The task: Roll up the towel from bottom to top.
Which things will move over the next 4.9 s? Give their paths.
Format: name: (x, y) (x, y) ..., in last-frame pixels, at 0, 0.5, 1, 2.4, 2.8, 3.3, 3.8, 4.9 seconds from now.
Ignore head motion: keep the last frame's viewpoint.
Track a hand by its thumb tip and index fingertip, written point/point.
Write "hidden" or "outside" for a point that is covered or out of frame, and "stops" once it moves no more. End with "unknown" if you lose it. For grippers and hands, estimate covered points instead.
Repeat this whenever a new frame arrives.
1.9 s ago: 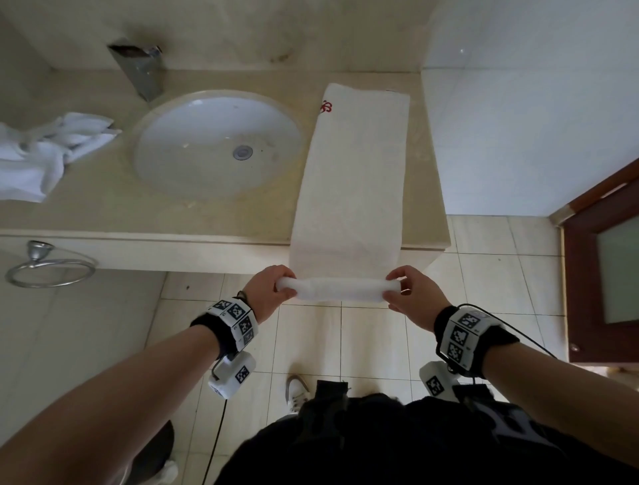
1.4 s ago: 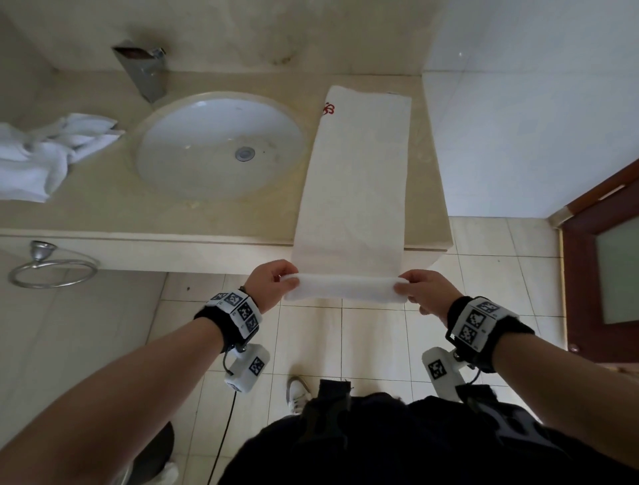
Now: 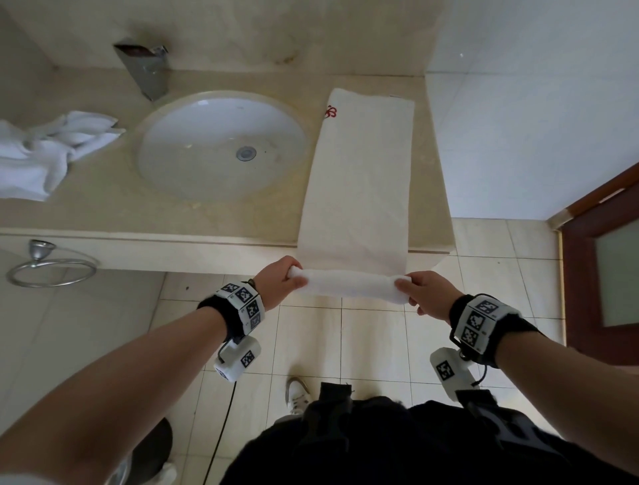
left hand: (306, 277)/(299, 271) (306, 284)/(299, 278) (304, 275)/(303, 268) (306, 289)/(309, 267) (307, 258)/(308, 260) (314, 266)/(309, 258) (312, 264)/(308, 258) (325, 257)/(321, 261)
right hand: (399, 280)/(394, 289) (402, 276)/(406, 298) (399, 269)/(408, 296) (392, 284)/(389, 276) (392, 267)/(396, 279) (393, 265)/(399, 276) (396, 273)/(398, 272) (400, 268)/(401, 273)

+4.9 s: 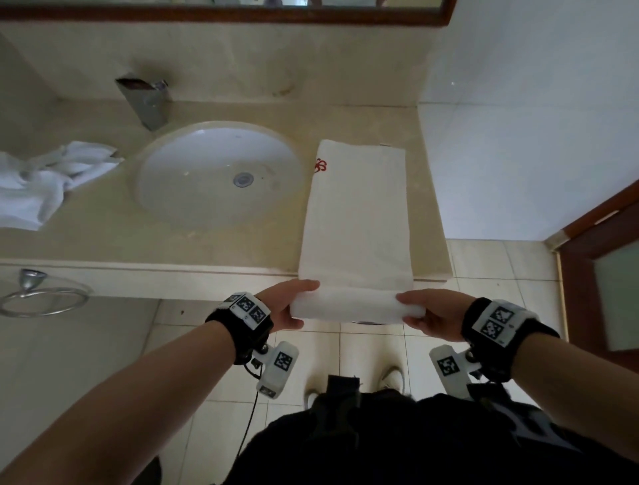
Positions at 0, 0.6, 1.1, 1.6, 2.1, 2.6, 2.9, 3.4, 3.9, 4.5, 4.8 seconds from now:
long white towel with red flower logo: (357, 235) (355, 234) (355, 233) (360, 213) (358, 213) (358, 211) (358, 201) (357, 197) (364, 182) (363, 170) (359, 172)
left hand: (319, 287)/(315, 291) (314, 288)/(312, 294) (309, 277)/(308, 278) (313, 245)/(313, 236) (315, 248)/(299, 243) (334, 280)/(343, 262) (339, 253)/(346, 240) (338, 249)/(346, 227) (344, 221)/(352, 205) (355, 204)/(360, 198) (357, 200)/(360, 194)
right hand: (395, 299)/(397, 303) (391, 298)/(392, 303) (388, 291)/(387, 297) (397, 255)/(396, 256) (392, 261)/(395, 269) (391, 255)/(396, 276) (366, 257)/(381, 233) (370, 232)/(373, 229) (361, 227)/(365, 214) (360, 202)/(368, 196) (362, 193)/(367, 194)

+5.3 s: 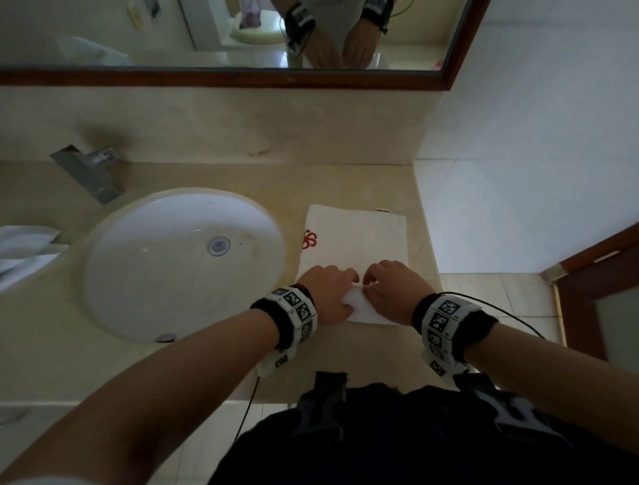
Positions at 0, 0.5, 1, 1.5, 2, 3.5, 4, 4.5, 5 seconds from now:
long white towel with red flower logo: (355, 262) (359, 257) (363, 247) (360, 241) (360, 233) (357, 206) (357, 206) (357, 209) (332, 224)
left hand: (352, 304)/(354, 279) (349, 293)/(357, 262) (356, 277)/(358, 244) (356, 245)/(353, 226) (350, 235)/(348, 223) (344, 211)/(347, 191) (337, 210)/(345, 184) (333, 203)/(339, 189) (296, 218)/(308, 208)
right hand: (363, 285)/(364, 280) (362, 283)/(367, 261) (367, 273)/(367, 253) (359, 259)/(367, 237) (362, 251)/(366, 219) (364, 203)/(366, 182) (373, 220)/(367, 189) (373, 223)/(375, 200) (352, 239)/(353, 212)

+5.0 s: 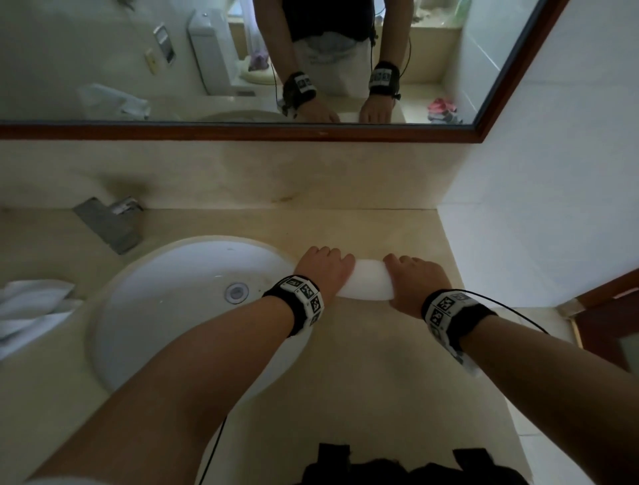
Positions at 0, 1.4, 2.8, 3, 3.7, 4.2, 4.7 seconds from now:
long white towel with red flower logo: (367, 279) outside outside (7, 207) (31, 207) (32, 212) (13, 212)
left hand: (330, 273)/(341, 261) outside outside outside (11, 218)/(10, 196) (22, 227)/(4, 194) (3, 228)/outside
right hand: (389, 295)/(388, 266) outside (13, 216)/(10, 193) (30, 213)/(30, 192) (57, 216)/(60, 202) (61, 229)/(61, 213) (25, 219)/(23, 193)

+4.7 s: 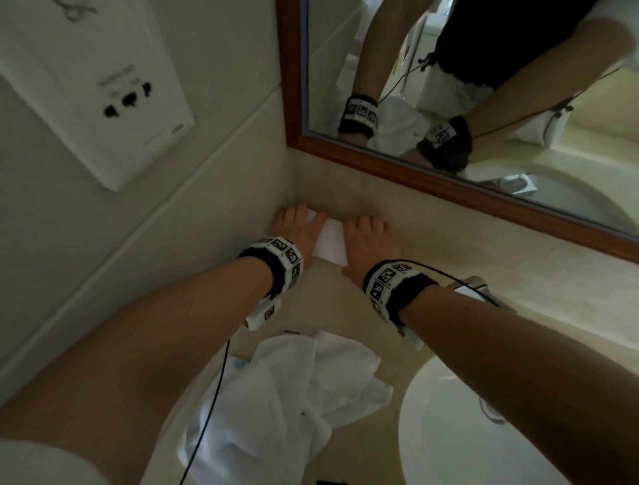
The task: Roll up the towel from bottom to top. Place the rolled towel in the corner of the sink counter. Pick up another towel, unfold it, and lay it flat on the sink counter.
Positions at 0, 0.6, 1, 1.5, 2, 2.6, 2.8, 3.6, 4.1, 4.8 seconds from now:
small square white towel with red flower logo: (262, 408) (262, 433) (271, 477) outside outside outside hidden hidden outside outside
left hand: (315, 253)/(322, 207) (283, 365)/(275, 344) (303, 371)/(294, 367) outside outside outside outside outside outside outside
right hand: (348, 258)/(352, 226) (330, 320)/(328, 288) (297, 395)/(310, 358) (342, 482)/(339, 460) outside unknown

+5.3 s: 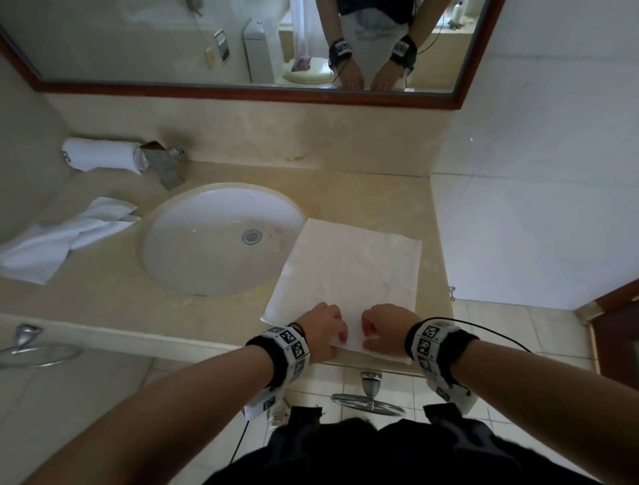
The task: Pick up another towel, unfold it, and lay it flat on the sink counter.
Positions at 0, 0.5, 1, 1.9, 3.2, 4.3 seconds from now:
small square white towel with red flower logo: (346, 285) (352, 291) (353, 289) (362, 288) (362, 285) (363, 282)
left hand: (336, 348)/(343, 337) (340, 357)/(342, 336) (331, 339)/(332, 336) (305, 326)/(307, 327) (305, 319)/(307, 323) (311, 324)/(310, 325)
right hand: (363, 341)/(368, 331) (388, 362)/(394, 351) (405, 347)/(413, 352) (414, 343)/(416, 343) (417, 343)/(422, 344) (414, 324)/(408, 327)

